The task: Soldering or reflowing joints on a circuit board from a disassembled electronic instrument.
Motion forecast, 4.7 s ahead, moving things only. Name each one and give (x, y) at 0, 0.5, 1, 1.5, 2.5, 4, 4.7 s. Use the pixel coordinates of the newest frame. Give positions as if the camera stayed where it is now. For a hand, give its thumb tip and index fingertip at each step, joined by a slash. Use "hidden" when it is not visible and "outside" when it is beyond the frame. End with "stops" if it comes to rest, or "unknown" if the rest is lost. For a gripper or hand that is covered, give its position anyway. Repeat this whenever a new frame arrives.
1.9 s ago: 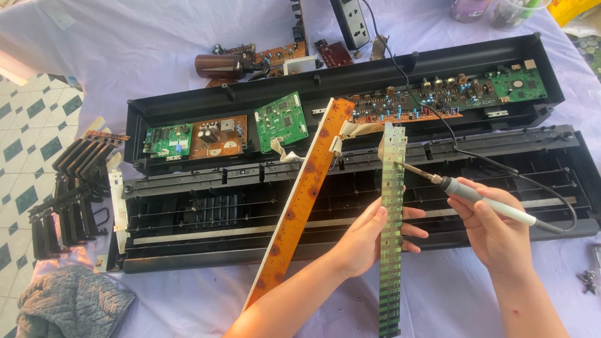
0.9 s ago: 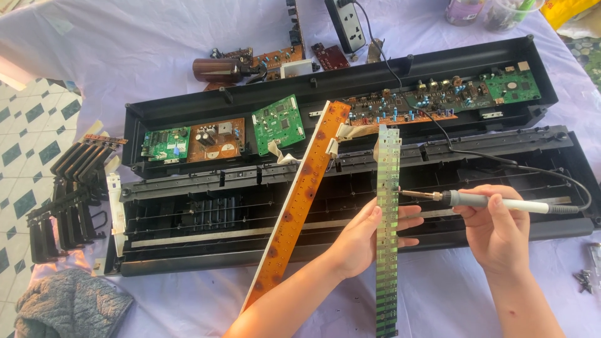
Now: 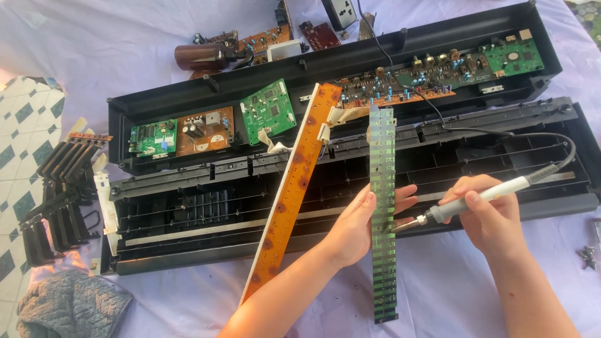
grey and white soldering iron: (460, 205) (456, 206) (458, 215) (445, 226) (450, 214) (467, 184) (478, 180)
right hand: (468, 195)/(458, 195) (462, 195)/(453, 195) (461, 198)/(456, 206) (437, 218)/(434, 223) (450, 205)/(443, 210) (488, 185)/(476, 178) (499, 169)/(481, 170)

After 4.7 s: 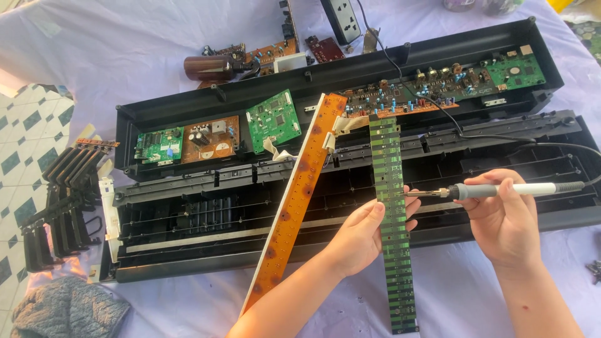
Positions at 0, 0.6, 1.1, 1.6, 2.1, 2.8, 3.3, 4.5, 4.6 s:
grey and white soldering iron: (484, 191) (485, 191) (483, 198) (482, 195) (483, 192) (485, 189) (485, 186) (486, 180) (486, 179)
right hand: (505, 180)/(487, 180) (505, 179)/(489, 182) (504, 184)/(489, 186) (506, 182)/(488, 184) (508, 180)/(489, 184) (508, 178)/(490, 182) (508, 179)/(494, 176) (503, 181)/(494, 162) (501, 182)/(493, 162)

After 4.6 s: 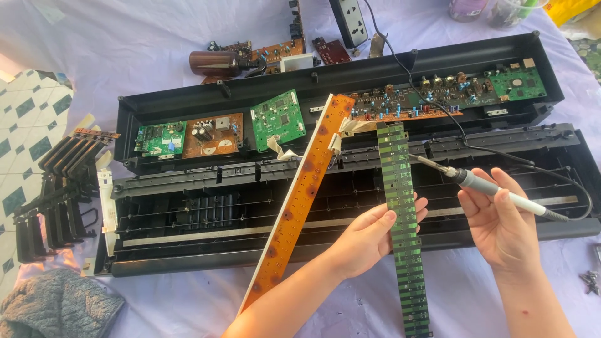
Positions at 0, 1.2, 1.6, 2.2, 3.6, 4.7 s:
right hand: (502, 191)/(495, 171) (498, 194)/(482, 187) (509, 189)/(491, 187) (508, 190)/(489, 189) (484, 195)/(485, 190) (485, 195)/(485, 191)

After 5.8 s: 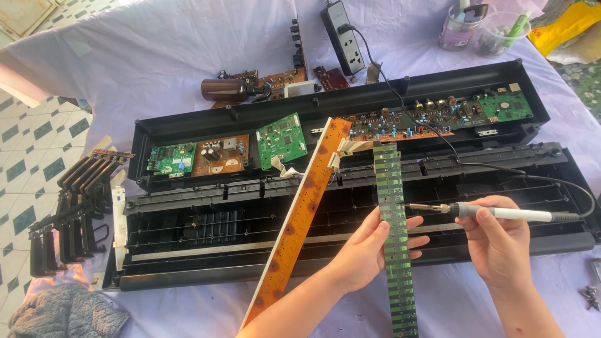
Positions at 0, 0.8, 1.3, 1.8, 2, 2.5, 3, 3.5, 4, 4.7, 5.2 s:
right hand: (480, 210)/(479, 205) (479, 208)/(477, 214) (481, 210)/(479, 216) (478, 209)/(475, 216) stops

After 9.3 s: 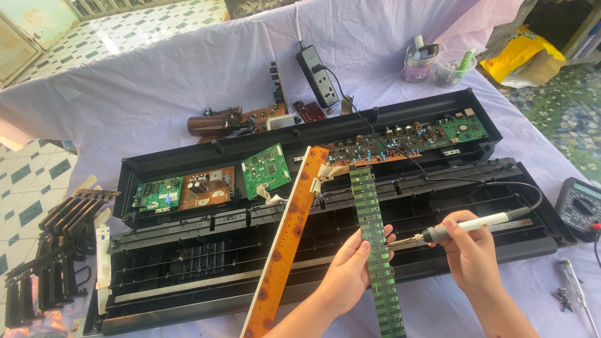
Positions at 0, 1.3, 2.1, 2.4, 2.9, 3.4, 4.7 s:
long green circuit board strip: (377, 257) (376, 257) (374, 250) (364, 246) (368, 248) (370, 249) (365, 245)
grey and white soldering iron: (453, 229) (453, 230) (422, 188) (431, 185) (431, 194) (437, 187) (436, 180)
left hand: (368, 243)/(383, 225) (368, 243)/(385, 227) (365, 239)/(379, 223) (352, 235)/(371, 224) (358, 239)/(372, 225) (361, 239)/(374, 229) (358, 235)/(369, 222)
right hand: (448, 220)/(445, 230) (450, 221)/(445, 230) (427, 191)/(423, 186) (441, 182)/(428, 180) (437, 186)/(426, 191) (445, 181)/(431, 185) (439, 174)/(432, 176)

